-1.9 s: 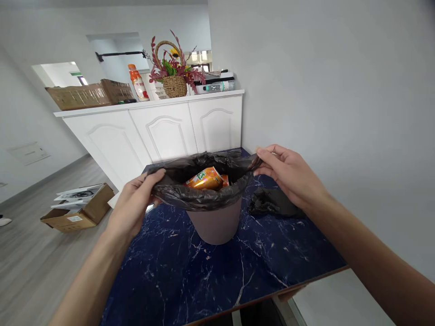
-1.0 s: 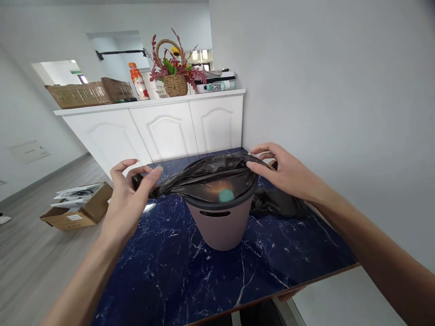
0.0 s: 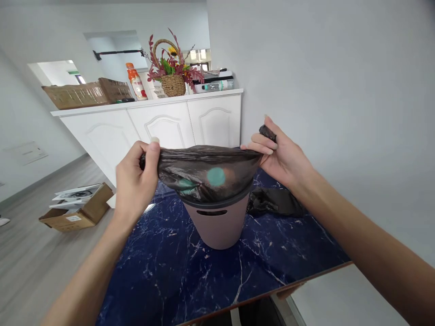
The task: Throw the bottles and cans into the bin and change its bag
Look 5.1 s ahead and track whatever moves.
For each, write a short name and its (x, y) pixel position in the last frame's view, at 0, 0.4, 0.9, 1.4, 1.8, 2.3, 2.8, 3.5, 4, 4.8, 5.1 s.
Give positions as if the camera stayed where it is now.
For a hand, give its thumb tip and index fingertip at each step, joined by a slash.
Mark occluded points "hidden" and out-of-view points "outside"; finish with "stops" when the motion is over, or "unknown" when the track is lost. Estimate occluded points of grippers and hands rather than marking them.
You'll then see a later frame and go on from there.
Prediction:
filled black trash bag: (209, 173) (208, 174) (213, 174) (218, 173) (215, 171) (217, 172) (226, 175) (224, 175) (213, 174) (224, 184) (226, 179)
left hand: (160, 144)/(164, 160) (188, 160)/(185, 158) (214, 171)/(213, 155) (227, 165)/(222, 170) (210, 150)/(215, 155) (207, 146)/(210, 166) (219, 166)/(218, 171) (231, 160)/(227, 173) (208, 145)/(207, 161) (214, 165)/(218, 176) (226, 171)/(224, 177)
right hand: (261, 112)/(273, 140) (226, 141)/(220, 130) (206, 156)/(199, 165) (216, 150)/(202, 152) (228, 139)/(219, 130) (221, 127)/(227, 149) (199, 151)/(207, 164) (223, 137)/(231, 154) (232, 165)/(229, 171) unknown

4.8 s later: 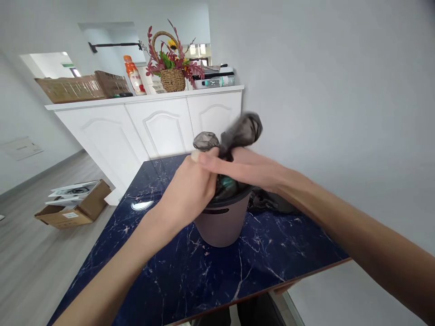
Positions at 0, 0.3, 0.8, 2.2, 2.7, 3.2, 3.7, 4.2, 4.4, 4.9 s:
filled black trash bag: hidden (233, 176) (230, 177) (220, 182) (216, 185) (212, 170) (249, 167) (261, 166) (259, 165) (272, 168)
left hand: (217, 161)/(221, 172) (229, 168)/(226, 174) (220, 163)/(218, 168) (201, 156)/(195, 162) (195, 158)/(194, 164) (172, 204)/(175, 212) (177, 207)/(178, 216) stops

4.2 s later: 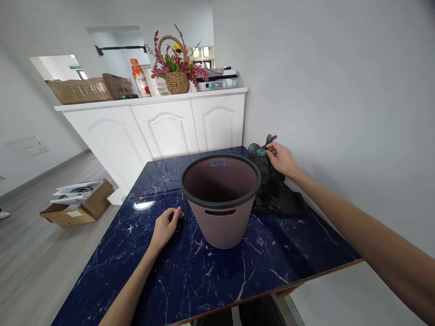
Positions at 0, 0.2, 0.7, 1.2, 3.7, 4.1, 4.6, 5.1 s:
filled black trash bag: (265, 168) (264, 166) (282, 171) stops
empty black trash bag: (280, 203) (280, 203) (280, 203) (281, 209) hidden (332, 318) hidden (228, 95)
left hand: (182, 208)/(183, 216) (182, 208)/(183, 217) (183, 209)/(183, 217) (185, 209)/(184, 218) outside/(266, 305) (207, 297)/(199, 289) unknown
right hand: (266, 150)/(266, 150) (252, 157)/(252, 158) (253, 174)/(249, 170) (271, 219)/(271, 221) (318, 234)/(295, 241) unknown

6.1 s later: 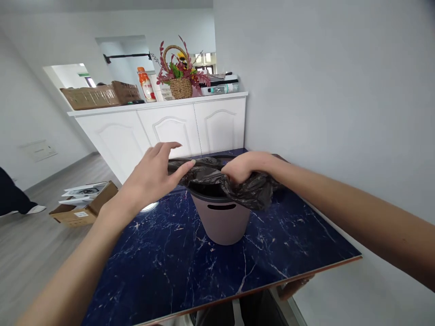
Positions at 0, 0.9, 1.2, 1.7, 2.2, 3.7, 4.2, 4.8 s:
mauve plastic waste bin: (224, 216) (224, 216) (224, 216) (224, 216) (233, 226) (305, 202) stops
empty black trash bag: (224, 183) (224, 173) (223, 175) (223, 188) (229, 187) (329, 174) stops
left hand: (193, 163)/(184, 148) (193, 183)/(183, 186) (179, 167)/(184, 167) (188, 223)/(188, 221) (174, 217)/(176, 224) (193, 206)/(192, 213) stops

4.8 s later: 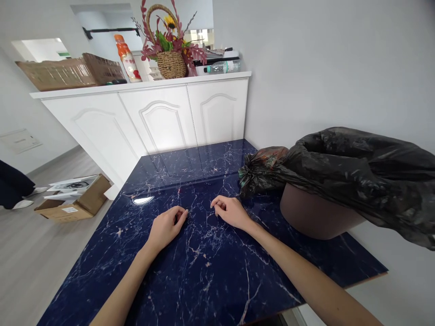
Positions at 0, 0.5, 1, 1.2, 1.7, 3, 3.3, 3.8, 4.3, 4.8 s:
filled black trash bag: (265, 170) (265, 170) (265, 170) (265, 170) (265, 170) (265, 170) (265, 170) (256, 174) (195, 199) (190, 200)
left hand: (188, 212)/(185, 218) (188, 214)/(186, 219) (188, 214)/(186, 219) (188, 214)/(186, 219) (189, 214)/(186, 219) (189, 215)/(186, 220) (188, 216)/(186, 220) (188, 215)/(186, 220) (191, 220)/(189, 207) unknown
right hand: (216, 207)/(212, 209) (216, 208)/(212, 209) (217, 208)/(212, 209) (216, 208)/(212, 210) (217, 208)/(212, 210) (216, 207)/(212, 209) (226, 193)/(222, 188) (235, 191)/(236, 180) (202, 219)/(200, 219) (211, 207)/(216, 215)

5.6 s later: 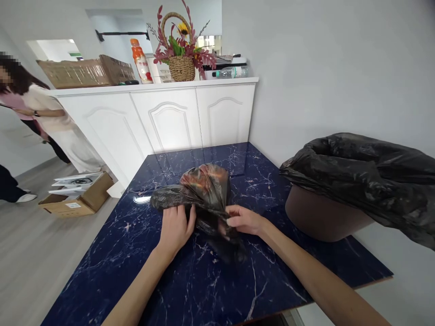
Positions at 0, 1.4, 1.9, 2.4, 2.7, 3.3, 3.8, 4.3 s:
filled black trash bag: (204, 201) (206, 211) (205, 209) (205, 212) (205, 212) (202, 207) (207, 211) (210, 213)
orange soda can: hidden hidden (127, 193) (116, 205) (118, 203) (122, 208) (122, 208) hidden
orange soda can: hidden hidden hidden hidden hidden hidden (182, 205) (138, 199)
left hand: (195, 209)/(192, 202) (191, 209)/(171, 190) (120, 189)/(113, 192) (131, 193)/(103, 197) (139, 195)/(107, 188) (209, 227)/(210, 208) (190, 207)/(178, 196) (132, 193)/(121, 190)
right hand: (227, 224)/(229, 224) (242, 183)/(241, 187) (250, 181)/(248, 181) (248, 182)/(247, 182) (247, 182)/(246, 182) (237, 188)/(238, 190) (248, 183)/(249, 184) (258, 181)/(258, 181)

